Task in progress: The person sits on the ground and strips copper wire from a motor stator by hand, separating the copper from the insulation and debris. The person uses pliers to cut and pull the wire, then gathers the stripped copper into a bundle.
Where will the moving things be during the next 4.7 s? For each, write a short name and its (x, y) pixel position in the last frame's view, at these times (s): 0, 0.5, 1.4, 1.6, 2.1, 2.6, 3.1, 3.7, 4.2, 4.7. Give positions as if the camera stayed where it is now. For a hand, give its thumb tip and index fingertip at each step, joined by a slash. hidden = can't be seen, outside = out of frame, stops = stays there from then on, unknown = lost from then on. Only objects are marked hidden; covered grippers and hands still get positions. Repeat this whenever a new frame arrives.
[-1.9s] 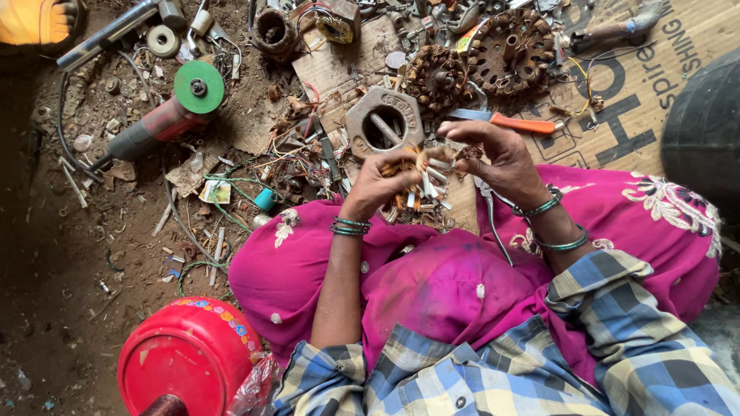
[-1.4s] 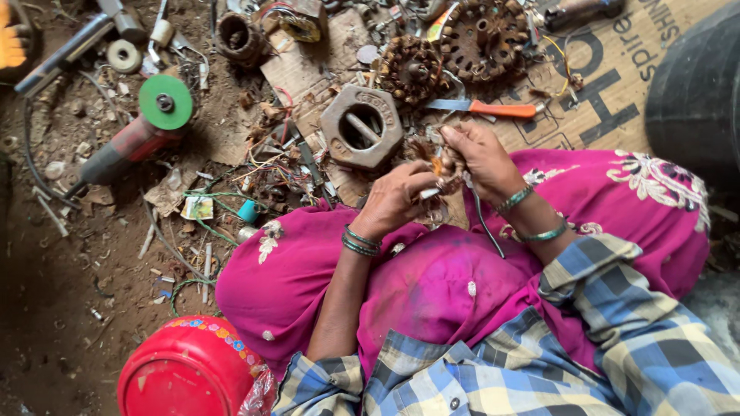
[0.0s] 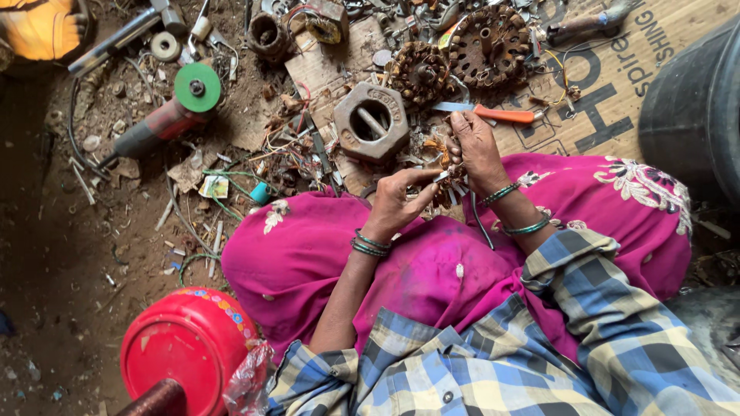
copper wire bundle with white insulation: (443, 164) (441, 164) (439, 171) (437, 171) (430, 169) (425, 169) (425, 175) (456, 129) (431, 170) (431, 164)
left hand: (435, 187)/(437, 169) (439, 195)/(436, 173) (428, 177)/(425, 166) (438, 189)/(434, 173) (427, 176)/(426, 174) (410, 167)/(416, 180) (421, 183)/(425, 192) (381, 179)/(377, 178) (425, 192)/(426, 176) (434, 197)/(427, 197)
right hand: (455, 113)/(449, 129) (454, 113)/(450, 131) (452, 120)/(447, 135) (447, 124)/(444, 138) (443, 133)/(437, 140) (449, 139)/(441, 140) (455, 144)/(442, 145) (513, 93)/(496, 106) (449, 129)/(440, 142) (460, 117)/(451, 127)

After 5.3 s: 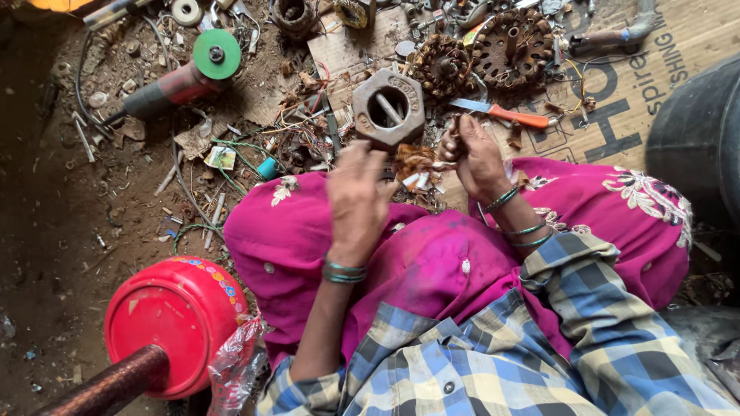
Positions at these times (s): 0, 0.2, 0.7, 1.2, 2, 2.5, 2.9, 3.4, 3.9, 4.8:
copper wire bundle with white insulation: (419, 162) (432, 165) (433, 177) (436, 182) (429, 173) (426, 180) (419, 180) (420, 185) (419, 185) (413, 171)
left hand: (396, 188)/(380, 156) (429, 182)/(424, 155) (438, 191)/(437, 171) (436, 184)/(439, 176) (429, 196)/(428, 168) (422, 192)/(428, 172) (412, 193)/(412, 195) (408, 182)/(413, 188) (411, 183)/(412, 187) (365, 164)/(369, 166)
right hand: (470, 114)/(457, 129) (458, 122)/(446, 134) (456, 122)/(444, 138) (454, 123)/(444, 142) (448, 136)/(436, 141) (430, 147)/(421, 152) (414, 157)/(413, 159) (428, 163)/(423, 159) (442, 150)/(429, 151) (454, 140)/(441, 142)

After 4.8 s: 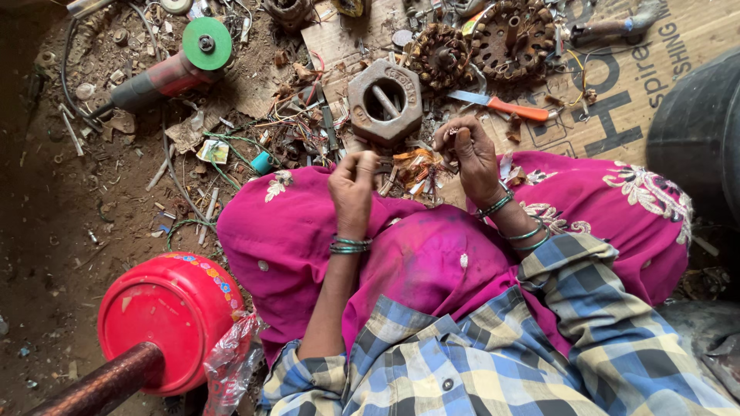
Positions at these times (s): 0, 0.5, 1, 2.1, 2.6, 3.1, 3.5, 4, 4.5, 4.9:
copper wire bundle with white insulation: (419, 165) (417, 180) (439, 140) (426, 154) (424, 156) (429, 166) (434, 169) (434, 170) (435, 171) (406, 147)
left hand: (368, 156)/(372, 159) (410, 169)/(416, 179) (329, 152)/(286, 138) (414, 168)/(414, 169) (421, 180)/(417, 172) (419, 174)/(425, 177) (427, 182)/(434, 186) (433, 184)/(437, 192) (429, 185)/(431, 194) (376, 153)/(382, 166)
right hand: (462, 134)/(447, 135) (443, 156)/(427, 156) (505, 100)/(488, 113) (483, 111)/(465, 123) (483, 111)/(464, 125) (485, 114)/(464, 127) (501, 102)/(480, 120) (494, 105)/(474, 124) (491, 105)/(466, 124) (470, 118)/(452, 128)

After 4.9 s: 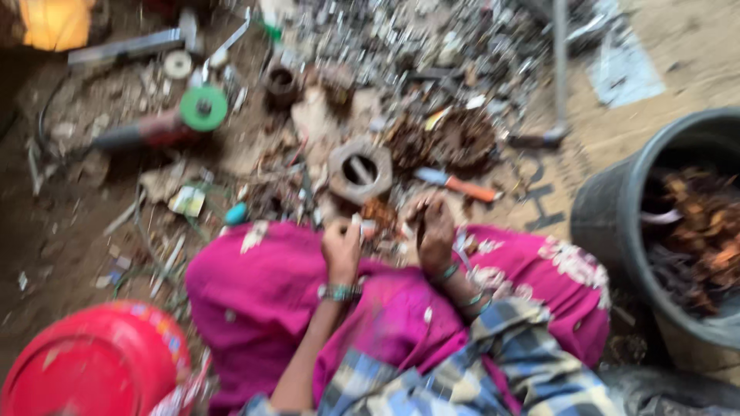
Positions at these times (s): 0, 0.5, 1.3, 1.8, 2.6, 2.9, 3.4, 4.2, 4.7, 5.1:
copper wire bundle with white insulation: (384, 216) (410, 237) (419, 217) (408, 213) (416, 221) (413, 226) (390, 234) (400, 226) (399, 239) (415, 244)
left hand: (356, 219)/(359, 231) (302, 208)/(307, 211) (409, 228)/(396, 209) (405, 231)/(397, 214) (400, 237)/(395, 220) (399, 247)/(398, 232) (381, 234)/(375, 213) (405, 239)/(392, 203) (405, 250)/(392, 221) (414, 242)/(412, 239)
right hand: (439, 198)/(424, 205) (472, 188)/(453, 198) (460, 187)/(447, 194) (464, 183)/(446, 191) (458, 188)/(444, 183) (454, 189)/(442, 194) (416, 202)/(405, 184) (435, 195)/(416, 183) (404, 213)/(403, 181) (463, 187)/(444, 187)

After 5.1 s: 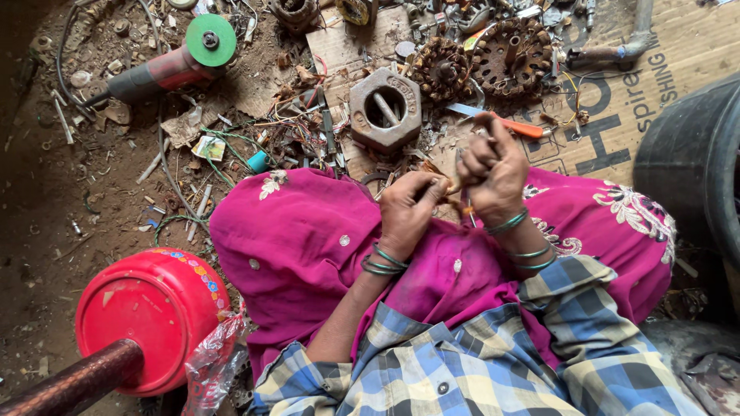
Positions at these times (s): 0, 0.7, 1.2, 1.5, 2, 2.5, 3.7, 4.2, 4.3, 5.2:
copper wire bundle with white insulation: (446, 187) (446, 183) (439, 185) (443, 191) (438, 191) (427, 188) (429, 184) (427, 184) (425, 177) (407, 167)
left hand: (445, 184)/(443, 182) (437, 189)/(447, 177) (437, 184)/(424, 195) (435, 188)/(431, 167) (432, 189)/(425, 185) (417, 180)/(416, 180) (424, 183)/(419, 178) (356, 160)/(336, 148) (364, 164)/(332, 138) (413, 185)/(406, 168)
right hand: (506, 119)/(482, 119) (515, 117)/(490, 122) (484, 134)/(461, 139) (476, 130)/(454, 136) (458, 145)/(435, 152) (468, 159)/(438, 161) (465, 147)/(433, 159) (505, 120)/(474, 125) (513, 118)/(490, 119) (428, 166)/(416, 133)

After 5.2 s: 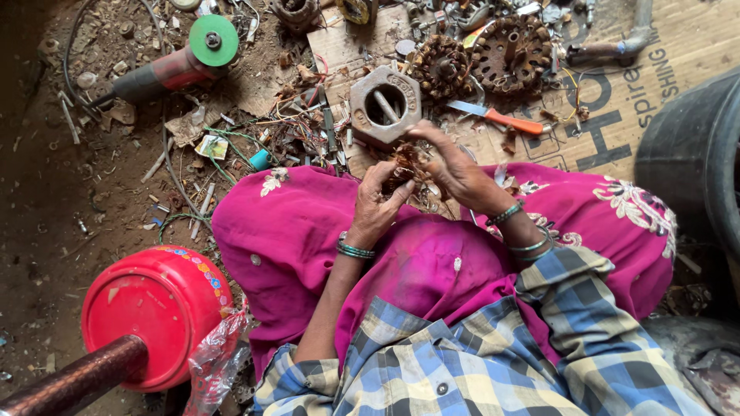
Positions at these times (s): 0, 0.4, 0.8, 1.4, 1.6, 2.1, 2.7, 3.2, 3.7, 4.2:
copper wire bundle with white insulation: (406, 166) (413, 187) (419, 190) (435, 190) (447, 183) (427, 187) (415, 173) (418, 166) (409, 172) (414, 164)
left hand: (411, 184)/(405, 168) (418, 183)/(413, 174) (412, 179)/(407, 168) (413, 170)/(407, 165) (425, 175)/(418, 173) (412, 185)/(411, 177) (391, 172)/(396, 174) (404, 183)/(402, 167) (396, 189)/(394, 191) (404, 181)/(406, 186)
right hand: (426, 165)/(414, 133) (421, 164)/(410, 155) (422, 170)/(414, 168) (443, 149)/(435, 149) (452, 140)/(443, 149) (422, 171)/(424, 167) (408, 189)/(411, 174) (419, 183)/(422, 169) (412, 197)/(407, 182) (423, 163)/(432, 153)

